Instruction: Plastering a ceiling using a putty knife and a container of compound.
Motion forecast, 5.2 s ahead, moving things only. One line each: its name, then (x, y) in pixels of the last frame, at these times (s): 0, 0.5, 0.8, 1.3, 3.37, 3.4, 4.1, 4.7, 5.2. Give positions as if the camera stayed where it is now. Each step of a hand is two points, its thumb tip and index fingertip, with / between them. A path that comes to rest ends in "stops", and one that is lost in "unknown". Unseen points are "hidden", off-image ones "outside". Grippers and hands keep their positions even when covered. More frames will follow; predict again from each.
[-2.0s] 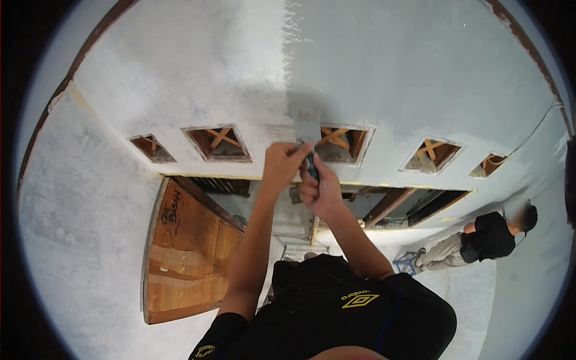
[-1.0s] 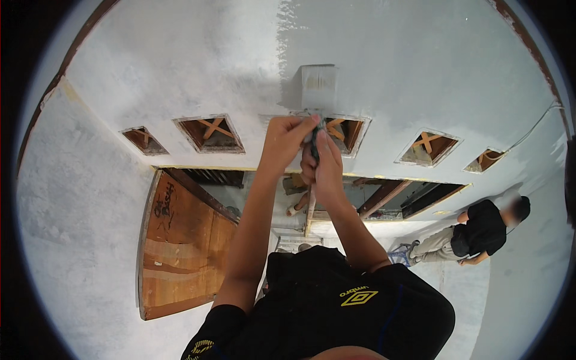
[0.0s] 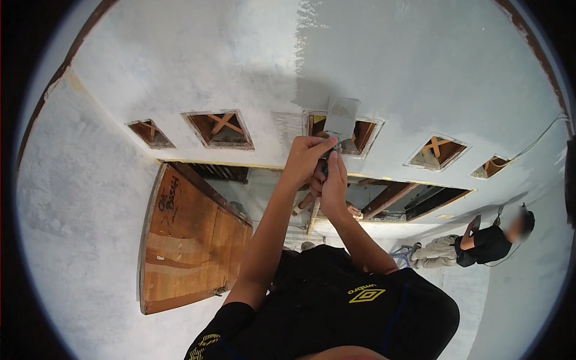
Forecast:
wide paintbrush with teal handle: (336, 134) (335, 138) (352, 125) (363, 150) (337, 124) (332, 113) (304, 70) (303, 137) outside
left hand: (334, 135)/(331, 153) (333, 139)/(333, 151) (350, 131)/(346, 149) (362, 155)/(356, 172) (337, 135)/(337, 152) (332, 123)/(332, 140) (303, 76)/(299, 92) (298, 142)/(305, 154) outside/(296, 16)
right hand: (335, 151)/(322, 159) (335, 152)/(325, 161) (352, 146)/(338, 154) (364, 167)/(352, 179) (338, 149)/(324, 150) (334, 139)/(319, 139) (307, 90)/(295, 105) (313, 152)/(300, 166) (284, 12)/(279, 20)

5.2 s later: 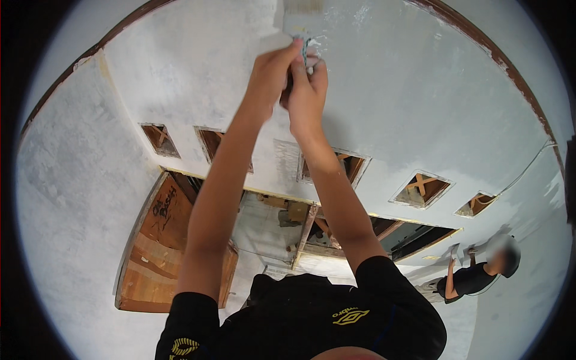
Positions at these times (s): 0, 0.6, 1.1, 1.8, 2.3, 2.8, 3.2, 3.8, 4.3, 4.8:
wide paintbrush with teal handle: (302, 32) (296, 98) (295, 140) (292, 123) (296, 118) (295, 130) (270, 194) (212, 301) (238, 348) (244, 351)
left hand: (297, 43)/(308, 59) (293, 104)/(292, 124) (289, 145)/(296, 160) (292, 127)/(287, 149) (295, 126)/(299, 144) (295, 135)/(291, 150) (270, 200)/(270, 211) outside outside outside
right hand: (299, 55)/(295, 60) (294, 115)/(286, 125) (300, 153)/(283, 171) (297, 138)/(286, 153) (305, 136)/(285, 147) (301, 145)/(284, 154) (276, 203)/(264, 216) (220, 283)/(230, 285) (243, 339)/(239, 335) (248, 341)/(244, 339)

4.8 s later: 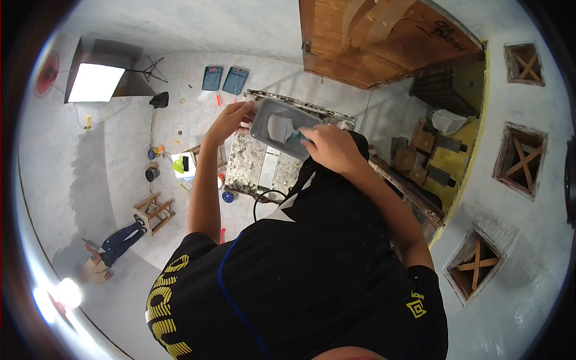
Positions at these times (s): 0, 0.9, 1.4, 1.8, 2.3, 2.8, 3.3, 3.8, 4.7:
wide paintbrush with teal handle: (290, 132) (331, 143) (337, 149) (348, 140) (336, 138) (351, 143) (478, 167) (525, 267) hidden
left hand: (250, 103)/(257, 111) (288, 86)/(291, 85) (304, 94)/(306, 91) (298, 84)/(300, 77) (312, 87)/(316, 86) (315, 89)/(318, 92) (429, 163)/(429, 158) (518, 263)/(511, 261) unknown
right hand: (307, 140)/(309, 133) (344, 160)/(347, 146) (351, 166)/(354, 153) (367, 159)/(370, 145) (352, 146)/(357, 146) (367, 153)/(369, 151) (462, 195)/(461, 188) (506, 266)/(510, 260) unknown

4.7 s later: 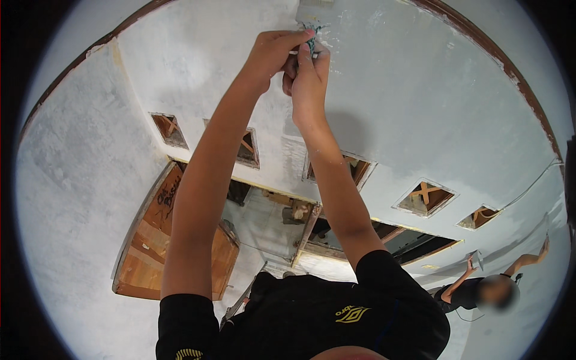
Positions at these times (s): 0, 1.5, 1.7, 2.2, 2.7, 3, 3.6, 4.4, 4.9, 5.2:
wide paintbrush with teal handle: (311, 23) (290, 133) (283, 160) (292, 111) (282, 44) (304, 67) (292, 159) (297, 92) (293, 154) (302, 77)
left hand: (310, 35)/(308, 50) (289, 139)/(277, 154) (282, 162)/(271, 175) (291, 111)/(286, 125) (298, 5)/(295, 26) (306, 74)/(295, 91) (292, 157)/(289, 169) (297, 104)/(279, 121) (296, 155)/(280, 171) (306, 75)/(291, 96)
right hand: (305, 48)/(302, 44) (284, 148)/(274, 153) (273, 174)/(269, 177) (272, 134)/(273, 133) (275, 28)/(276, 40) (286, 95)/(283, 95) (278, 176)/(281, 176) (278, 127)/(279, 127) (277, 175)/(281, 176) (283, 102)/(284, 104)

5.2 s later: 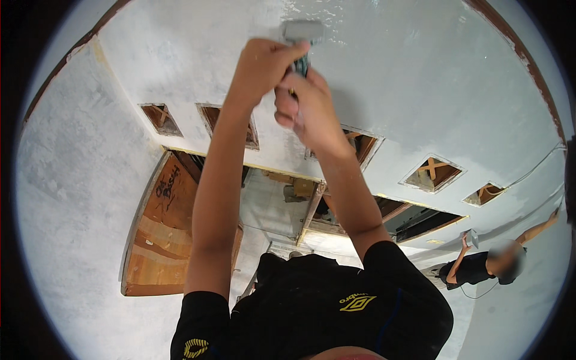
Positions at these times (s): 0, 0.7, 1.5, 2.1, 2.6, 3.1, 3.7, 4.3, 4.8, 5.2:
wide paintbrush with teal handle: (301, 49) (304, 79) (312, 55) (308, 32) (299, 153) (315, 128) (332, 27) (349, 17) (332, 37) (338, 24)
left hand: (306, 47)/(290, 70) (306, 87)/(295, 110) (311, 49)/(308, 68) (308, 39)/(300, 57) (301, 156)/(301, 173) (317, 144)/(333, 143) (325, 141)/(331, 132) (327, 154)/(333, 147) (316, 158)/(319, 149) (320, 162)/(323, 154)
right hand: (282, 77)/(284, 79) (287, 118)/(292, 115) (293, 80)/(302, 77) (286, 69)/(290, 65) (292, 182)/(292, 179) (332, 147)/(336, 137) (355, 15)/(364, 17) (385, 51)/(373, 32) (369, 49)/(368, 48) outside

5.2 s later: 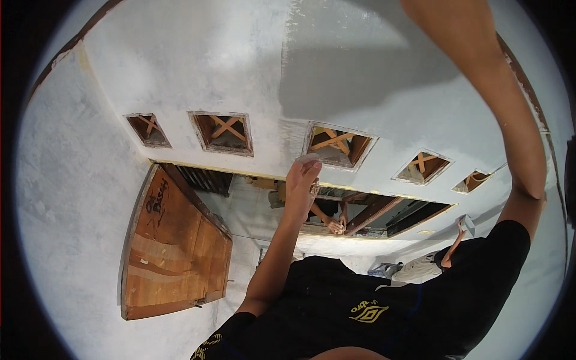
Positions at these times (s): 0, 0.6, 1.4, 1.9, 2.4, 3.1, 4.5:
wide paintbrush with teal handle: (337, 33) (345, 13) (335, 52) (309, 37) (316, 30) (296, 104) (255, 345)
left hand: (317, 164)/(317, 157) (304, 168)/(305, 161) (312, 166)/(312, 160) (316, 165)/(316, 159) (305, 167)/(305, 162) (301, 183)/(306, 178) outside
right hand: outside (387, 15)/(383, 11) (369, 60)/(369, 61) (342, 62)/(342, 63) (346, 28)/(346, 31) (321, 131)/(319, 129) (255, 338)/(252, 331)

